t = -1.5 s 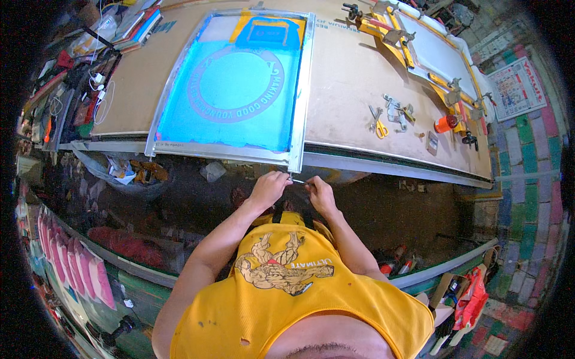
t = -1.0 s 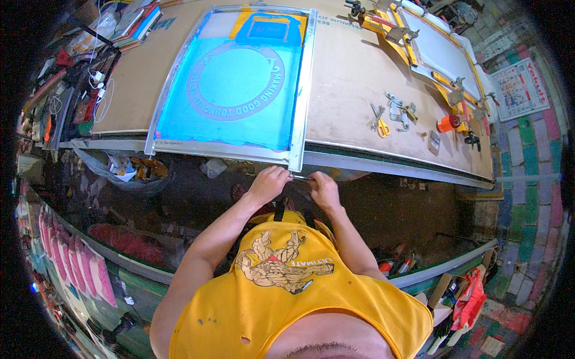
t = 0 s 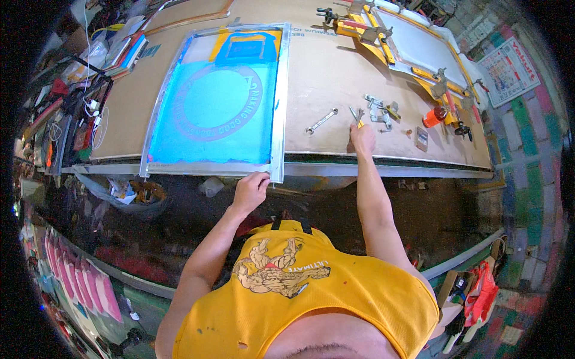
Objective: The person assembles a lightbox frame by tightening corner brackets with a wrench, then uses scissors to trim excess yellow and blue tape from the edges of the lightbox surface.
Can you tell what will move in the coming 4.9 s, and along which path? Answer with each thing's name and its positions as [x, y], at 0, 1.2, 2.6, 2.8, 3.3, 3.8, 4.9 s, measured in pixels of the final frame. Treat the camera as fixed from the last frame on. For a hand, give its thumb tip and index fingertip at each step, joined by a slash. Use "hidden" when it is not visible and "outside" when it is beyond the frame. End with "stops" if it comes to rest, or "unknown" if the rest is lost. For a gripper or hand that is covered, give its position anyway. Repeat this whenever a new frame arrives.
dark steel wrench: [359, 118] [294, 186] [280, 189] hidden hidden hidden [297, 187]
left hand: [268, 180]/[267, 176] [276, 189]/[273, 186] [273, 190]/[272, 189] [272, 194]/[273, 190] [251, 184]/[249, 180] [276, 191]/[277, 187] [266, 182]/[281, 183]
right hand: [354, 126]/[360, 131] [311, 186]/[309, 183] [287, 185]/[289, 181] [252, 188]/[248, 176] [252, 197]/[249, 188] [260, 196]/[257, 189] [322, 185]/[312, 182]

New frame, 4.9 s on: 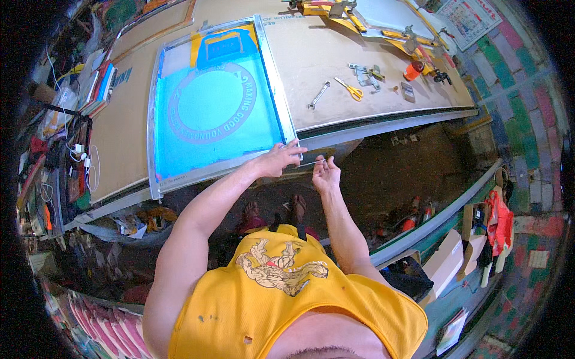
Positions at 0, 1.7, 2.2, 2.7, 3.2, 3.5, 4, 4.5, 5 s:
aluminum frame with blue screen: [214, 101] [214, 106] [213, 102] [214, 102] [214, 101] [214, 102] [214, 103] [213, 101] [218, 70]
dark steel wrench: [312, 162] [271, 183] [300, 173] [302, 168] [269, 176] [276, 177] [307, 165] [274, 173] [302, 126]
left hand: [282, 167]/[297, 163] [287, 167]/[307, 155] [292, 166]/[304, 153] [292, 166]/[307, 154] [292, 166]/[304, 150] [294, 166]/[305, 150] [294, 164]/[306, 153] [290, 159]/[303, 155] [317, 98]/[329, 91]
right hand: [332, 156]/[323, 155] [270, 189]/[266, 182] [304, 184]/[298, 176] [314, 177]/[304, 168] [263, 177]/[273, 171] [269, 175]/[278, 170] [312, 166]/[317, 160] [271, 168]/[266, 167] [276, 136]/[296, 132]

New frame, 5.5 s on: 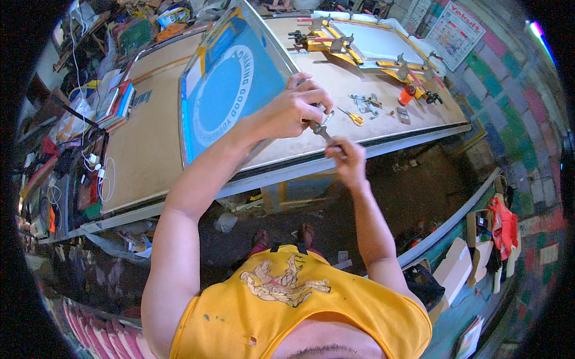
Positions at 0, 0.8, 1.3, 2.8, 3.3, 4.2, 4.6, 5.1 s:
aluminum frame with blue screen: [228, 90] [236, 84] [232, 88] [232, 93] [233, 98] [227, 92] [234, 105] [234, 103]
dark steel wrench: [327, 137] [321, 127] hidden [310, 157] [347, 135] [313, 148] [341, 143] [316, 162]
long metal bolt: [315, 126] [312, 102] hidden [318, 131] [325, 142] [312, 131] [317, 137] [322, 145]
left hand: [312, 123]/[314, 125] [313, 99]/[314, 100] [320, 109]/[321, 108] [313, 123]/[313, 128] [321, 137]/[320, 138] [306, 124]/[308, 129] [322, 143]/[322, 144] [318, 140]/[318, 142]
right hand: [330, 144]/[331, 141] [315, 147]/[316, 143] [333, 95]/[334, 78] [290, 174]/[297, 175] [370, 116]/[372, 102] [304, 160]/[308, 154] [356, 128]/[355, 120] [300, 168]/[316, 168]

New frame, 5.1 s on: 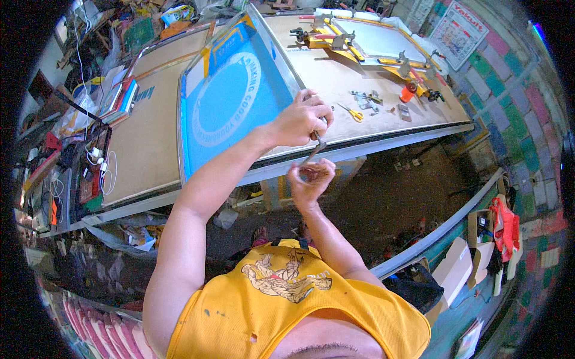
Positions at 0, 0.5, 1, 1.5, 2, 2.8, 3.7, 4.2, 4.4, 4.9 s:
aluminum frame with blue screen: [230, 97] [233, 102] [227, 93] [225, 97] [221, 93] [226, 92] [228, 104] [237, 98] [236, 102] [243, 107]
dark steel wrench: [312, 155] [338, 147] [313, 162] [323, 140] [308, 162] [302, 165] [347, 171] [331, 158] [355, 141] [352, 122]
long metal bolt: [318, 138] [322, 149] [308, 142] [307, 145] [297, 142] [303, 141] [314, 155] [325, 148] [344, 138] hidden
left hand: [314, 134]/[313, 135] [317, 143]/[316, 145] [305, 136]/[303, 137] [303, 135]/[304, 138] [293, 130]/[293, 134] [300, 133]/[297, 135] [303, 148]/[307, 147] [310, 142]/[321, 144] [312, 146]/[322, 148] [323, 144]/[334, 138]
right hand: [296, 161]/[312, 162] [352, 131]/[355, 121] [304, 176]/[310, 174] [340, 119]/[337, 112] [309, 167]/[316, 161] [291, 181]/[296, 174] [332, 152]/[339, 166] [330, 157]/[333, 152] [346, 142]/[348, 145] [339, 122]/[343, 130]

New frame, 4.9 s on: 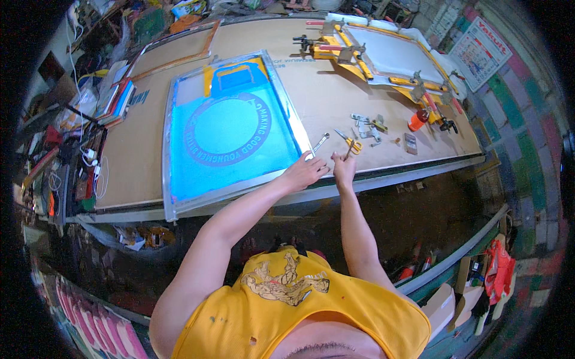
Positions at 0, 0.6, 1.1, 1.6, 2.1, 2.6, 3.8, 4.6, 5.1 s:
aluminum frame with blue screen: [228, 129] [233, 130] [221, 129] [231, 144] [230, 148] [225, 144] [204, 155] [229, 127] [230, 122]
dark steel wrench: [349, 153] [296, 193] [242, 211] [236, 238] [236, 243] [224, 242] [242, 222] [247, 229] [268, 201]
left hand: [312, 176]/[325, 171] [190, 198]/[179, 191] [187, 189]/[196, 195] [211, 200]/[225, 199] [206, 206]/[220, 204] [194, 205]/[210, 203] [206, 239]/[203, 221] [247, 206]/[254, 201] [244, 204]/[246, 195]
right hand: [334, 151]/[338, 160] [286, 195]/[293, 207] [239, 218]/[245, 223] [235, 247]/[230, 243] [236, 249]/[231, 246] [222, 248]/[220, 246] [270, 212]/[269, 206] [224, 244]/[226, 243] [268, 212]/[266, 204]

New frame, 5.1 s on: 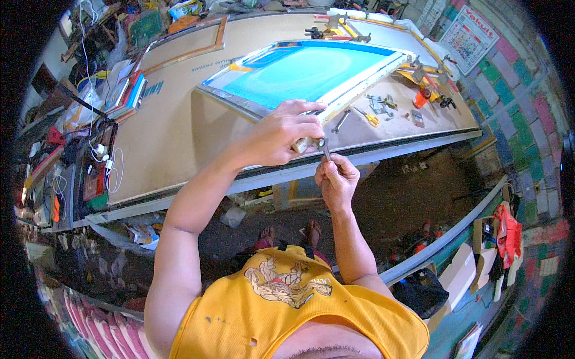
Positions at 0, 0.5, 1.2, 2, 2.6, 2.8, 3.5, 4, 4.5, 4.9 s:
dark steel wrench: [326, 153] [316, 159] [328, 146] [323, 165] [316, 156] [312, 156] [314, 159] [315, 161] [314, 170] [313, 178]
left hand: [310, 152]/[318, 139] [299, 152]/[305, 143] [303, 169]/[314, 159] [306, 147]/[321, 142] [306, 152]/[320, 147] [302, 141]/[314, 136] [305, 163]/[316, 158] [294, 154]/[304, 148] [307, 165]/[321, 162] [306, 158]/[315, 157]
right hand: [329, 161]/[323, 157] [318, 167]/[313, 167] [328, 124]/[331, 122] [309, 179]/[322, 168] [285, 167]/[283, 157] [295, 178]/[301, 172] [295, 164]/[294, 149] [315, 173]/[319, 162] [311, 142]/[309, 136] [297, 188]/[314, 181]

